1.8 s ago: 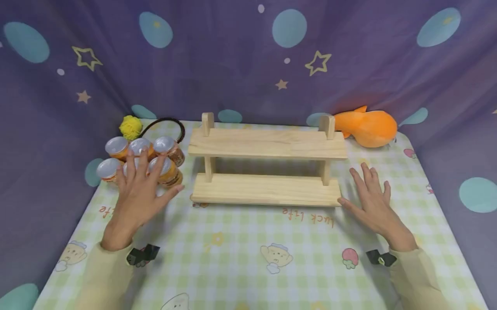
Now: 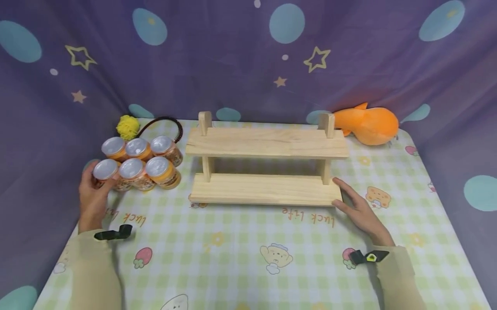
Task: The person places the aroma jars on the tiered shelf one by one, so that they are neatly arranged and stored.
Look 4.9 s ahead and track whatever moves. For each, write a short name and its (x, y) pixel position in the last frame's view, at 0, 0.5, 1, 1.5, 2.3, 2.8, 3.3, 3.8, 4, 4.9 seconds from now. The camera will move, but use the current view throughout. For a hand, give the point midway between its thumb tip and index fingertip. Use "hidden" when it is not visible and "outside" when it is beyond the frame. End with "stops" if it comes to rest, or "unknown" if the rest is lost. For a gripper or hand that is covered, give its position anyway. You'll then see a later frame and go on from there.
orange aroma jar with silver lid: (111, 174) (111, 174) (109, 175) (99, 179) (83, 169) (102, 160) (138, 150) (170, 144) (184, 141) (234, 126)
left hand: (103, 169) (103, 169) (100, 169) (86, 172) (66, 161) (85, 151) (123, 141) (157, 134) (172, 131) (224, 115)

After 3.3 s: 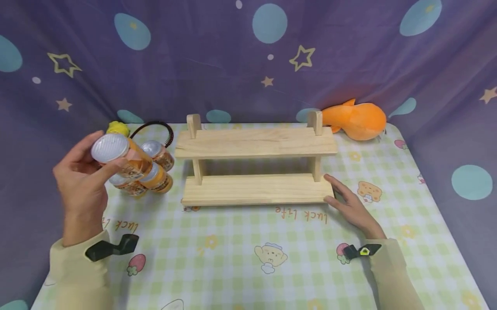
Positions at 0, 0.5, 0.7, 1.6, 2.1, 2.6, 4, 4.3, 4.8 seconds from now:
orange aroma jar with silver lid: (122, 156) (154, 148) (168, 144) (218, 127) (229, 126) (247, 122) (295, 126) stops
left hand: (109, 147) (143, 139) (158, 135) (210, 117) (224, 113) (244, 111) (295, 114) (295, 113) (276, 109)

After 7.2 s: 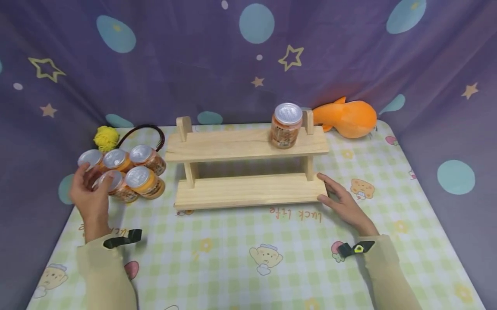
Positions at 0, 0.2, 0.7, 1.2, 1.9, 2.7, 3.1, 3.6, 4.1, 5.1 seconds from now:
orange aroma jar with silver lid: (119, 186) (118, 185) (117, 185) (118, 185) (112, 187) (91, 184) (90, 176) (104, 167) (123, 156) (182, 138)
left hand: (96, 167) (103, 172) (109, 175) (109, 177) (103, 179) (78, 176) (78, 169) (90, 159) (113, 147) (174, 128)

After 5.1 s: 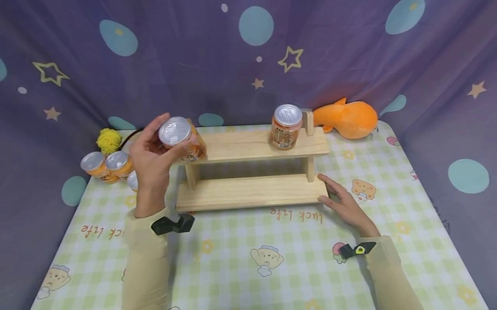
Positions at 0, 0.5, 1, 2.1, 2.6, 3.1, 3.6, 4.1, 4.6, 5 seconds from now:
orange aroma jar with silver lid: (182, 139) (204, 135) (219, 132) (246, 131) stops
left hand: (175, 129) (196, 125) (213, 120) (242, 119) (244, 117) (239, 115) (216, 117) (177, 127) (144, 144) (130, 157)

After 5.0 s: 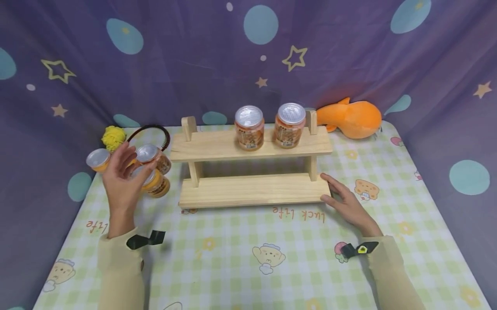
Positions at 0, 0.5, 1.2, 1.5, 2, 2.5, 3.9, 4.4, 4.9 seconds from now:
yellow-orange aroma jar with silver lid: (152, 182) (152, 182) (151, 180) (151, 179) (150, 180) (150, 181) (145, 173) (153, 164) (169, 152)
left hand: (135, 153) (129, 166) (141, 174) (142, 173) (141, 172) (141, 173) (132, 165) (141, 156) (159, 144)

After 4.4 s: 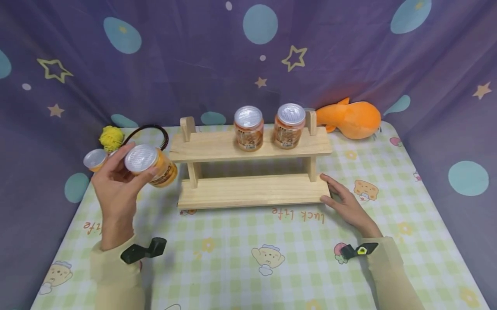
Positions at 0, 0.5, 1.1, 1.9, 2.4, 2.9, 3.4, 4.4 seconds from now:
yellow-orange aroma jar with silver lid: (151, 165) (167, 154) (186, 140) (204, 132) (208, 130) stops
left hand: (139, 157) (158, 144) (178, 129) (196, 120) (200, 118) (201, 118) (193, 117) (133, 133)

